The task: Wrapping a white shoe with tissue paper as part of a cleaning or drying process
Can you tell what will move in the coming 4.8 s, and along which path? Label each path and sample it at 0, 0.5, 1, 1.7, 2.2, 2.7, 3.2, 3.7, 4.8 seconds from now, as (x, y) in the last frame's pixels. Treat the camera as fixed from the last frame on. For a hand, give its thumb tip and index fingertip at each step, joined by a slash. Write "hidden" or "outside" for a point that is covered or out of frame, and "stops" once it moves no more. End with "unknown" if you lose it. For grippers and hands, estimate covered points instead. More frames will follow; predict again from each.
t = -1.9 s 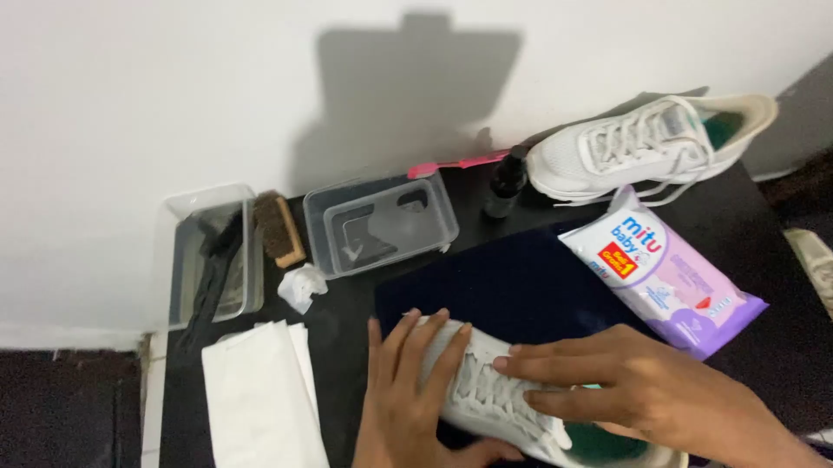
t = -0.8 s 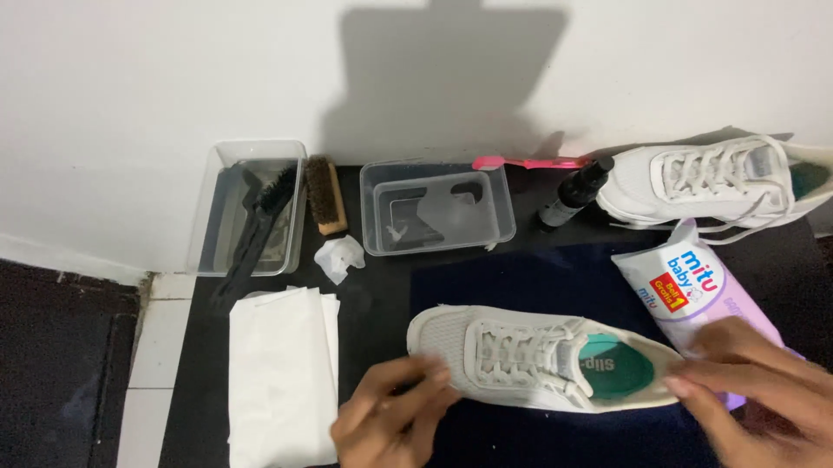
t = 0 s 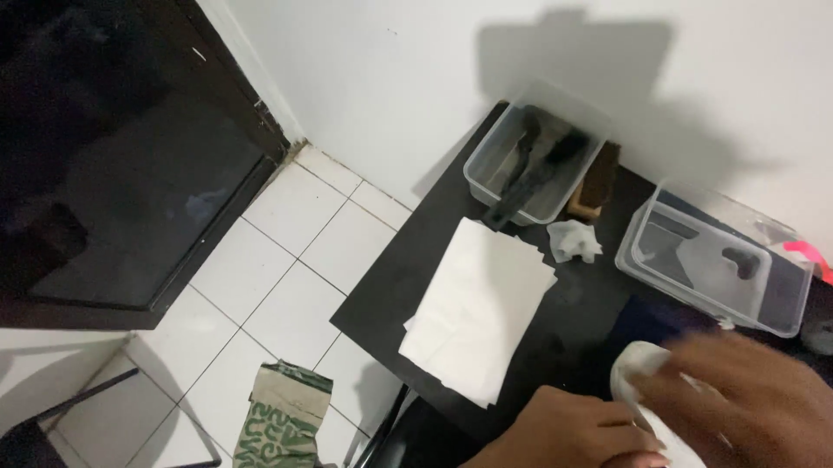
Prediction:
white tissue sheet: (478, 312) (478, 312) (464, 319) (511, 279) (507, 316) (502, 335) (497, 324) (462, 330) (436, 308)
left hand: (658, 453)/(651, 457) (632, 450)/(638, 444) (657, 449)/(632, 443) (490, 335)/(489, 323) (557, 388)/(540, 348) (474, 338)/(469, 321) (513, 371)/(468, 291) (435, 354)/(425, 292) (404, 308)/(413, 309)
right hand: (640, 399)/(628, 388) (488, 285)/(455, 278) (485, 281)/(468, 274) (525, 330)/(517, 328) (529, 310)/(487, 312) (569, 346)/(588, 373) (572, 346)/(576, 376) (517, 276)/(480, 295) (516, 289)/(474, 265)

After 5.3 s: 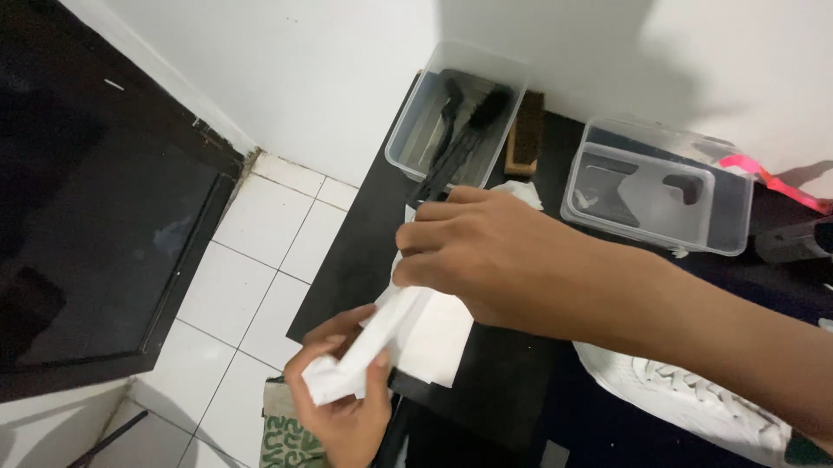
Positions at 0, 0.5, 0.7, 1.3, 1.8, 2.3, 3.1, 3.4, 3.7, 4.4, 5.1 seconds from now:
white tissue sheet: (371, 341) (454, 342) (421, 318) (422, 304) (412, 285) (408, 301) (746, 272) outside outside outside (770, 399)
stack of white tissues: (433, 338) (397, 295) (396, 299) (410, 290) (391, 291) (391, 301) (513, 301) stops
left hand: (384, 351)/(343, 340) (379, 352)/(334, 329) (359, 328)/(318, 325) (366, 303)/(322, 282) (371, 295)/(349, 277) (346, 308)/(350, 285) (750, 425)/(604, 171) (827, 326)/outside outside (700, 173)/(698, 148) (709, 390)/(715, 330)
right hand: (445, 268)/(411, 290) (419, 296)/(393, 207) (448, 300)/(432, 203) (480, 354)/(473, 361) (466, 321)/(412, 292) (472, 272)/(405, 258) (779, 240)/(728, 229) outside outside outside outside

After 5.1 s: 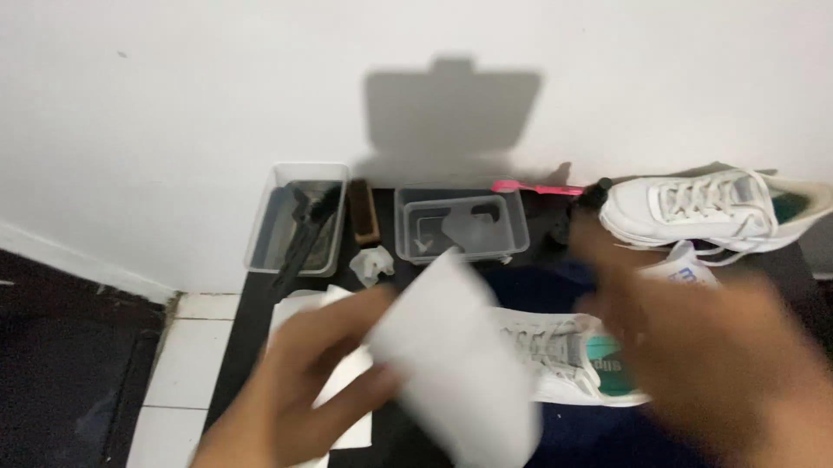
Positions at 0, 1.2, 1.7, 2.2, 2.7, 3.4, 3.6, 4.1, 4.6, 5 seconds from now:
white sneaker with green insole: (566, 358) (575, 345) (563, 341) stops
white tissue sheet: (456, 358) (368, 365) (467, 382) (499, 299) (448, 223) (365, 348) (378, 352) (418, 383) (407, 364) (436, 223)
pink toothbrush: (536, 189) (536, 189) (536, 189) (536, 189) (536, 189) (453, 200) (428, 204) (359, 213) (364, 261) (398, 266)
left hand: (401, 367)/(425, 324) (339, 371)/(339, 373) (437, 394)/(447, 360) (460, 272)/(462, 259) (403, 172)/(417, 173) (382, 311)/(402, 298) (395, 342)/(411, 325) (447, 376)/(461, 358) (430, 338)/(449, 326) (353, 152)/(370, 151)
right hand: (602, 322)/(583, 236) (641, 308)/(624, 316) (649, 304)/(636, 240) (561, 270)/(578, 279) (493, 197)/(482, 176) (529, 172)/(513, 181) (528, 138)/(487, 126) (364, 166)/(348, 165) (353, 182)/(341, 200) (495, 228)/(479, 193)

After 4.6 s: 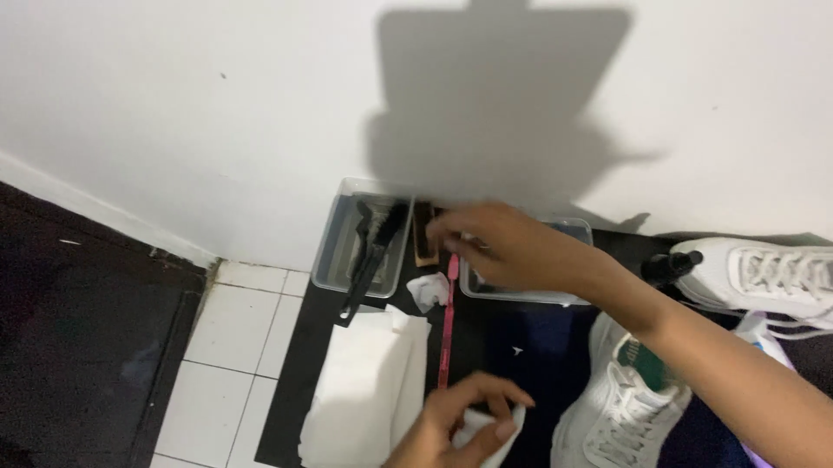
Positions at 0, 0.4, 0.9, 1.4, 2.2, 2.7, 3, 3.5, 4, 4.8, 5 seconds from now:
white tissue sheet: (488, 436) (525, 295) (526, 267) (519, 265) (552, 260) (578, 226) (559, 228) (623, 237) (609, 248) (620, 227) (618, 224)
pink toothbrush: (448, 319) (503, 364) stops
left hand: (515, 417)/(529, 401) (460, 226)/(475, 224) (493, 247)/(476, 227) (495, 255)/(494, 234) (506, 236)/(507, 225) (545, 249)/(543, 233) (501, 244)/(501, 219) (477, 239)/(493, 229) (583, 258)/(573, 209) (583, 276)/(580, 239) (590, 288)/(586, 272)
right hand: (446, 242)/(430, 254) (581, 304)/(562, 256) (572, 242)/(571, 238) (556, 263)/(552, 256) (597, 256)/(601, 249) (624, 216)/(590, 197) (625, 235)/(610, 201) (640, 236)/(628, 211) (613, 242)/(592, 208) (631, 221)/(607, 188) (629, 216)/(606, 177)

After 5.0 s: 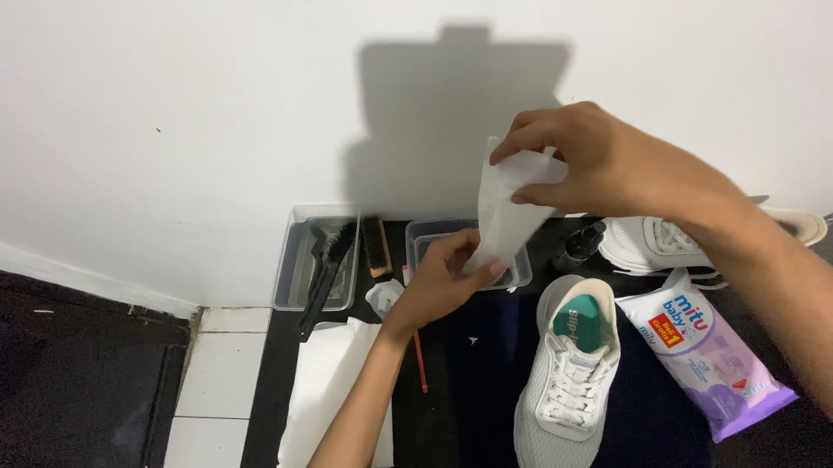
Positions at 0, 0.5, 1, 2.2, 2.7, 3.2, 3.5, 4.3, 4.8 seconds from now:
white tissue sheet: (514, 205) (474, 247) (474, 247) (469, 249) (475, 228) (471, 224) (479, 211) (459, 285) (501, 331)
left hand: (504, 265)/(503, 253) (469, 234)/(494, 241) (459, 216)/(477, 259) (463, 228)/(470, 225) (439, 218)/(444, 215) (425, 211)/(430, 210) (429, 196)/(444, 195) (351, 280)/(371, 271) (398, 337)/(437, 286)
right hand: (514, 196)/(494, 168) (494, 296)/(488, 280) (481, 243)/(477, 231) (485, 233)/(481, 196) (510, 211)/(506, 179) (522, 199)/(513, 169) (523, 203)/(512, 176) (515, 328)/(511, 309) (472, 334)/(453, 318)

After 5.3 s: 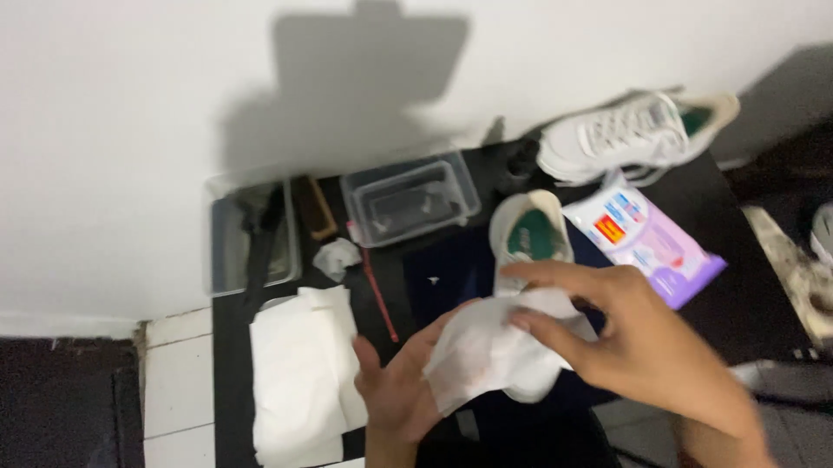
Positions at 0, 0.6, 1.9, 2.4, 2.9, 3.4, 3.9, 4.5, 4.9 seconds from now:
white tissue sheet: (501, 344) (555, 394) (619, 407) (539, 368) (541, 369) (552, 370) (530, 350) (534, 347) (536, 350)
left hand: (359, 339)/(477, 305) (534, 428)/(523, 356) (514, 402)/(527, 406) (501, 359)/(505, 350) (503, 356)/(498, 356) (505, 378)/(505, 376) (488, 328)/(485, 324) (491, 310)/(496, 320) (496, 319)/(494, 327)
right hand: (516, 323)/(501, 279) (604, 390)/(625, 361) (674, 427)/(711, 383) (585, 370)/(597, 342) (597, 372)/(613, 344) (604, 370)/(615, 343) (580, 330)/(594, 300) (585, 292)/(592, 272) (583, 329)/(589, 283)

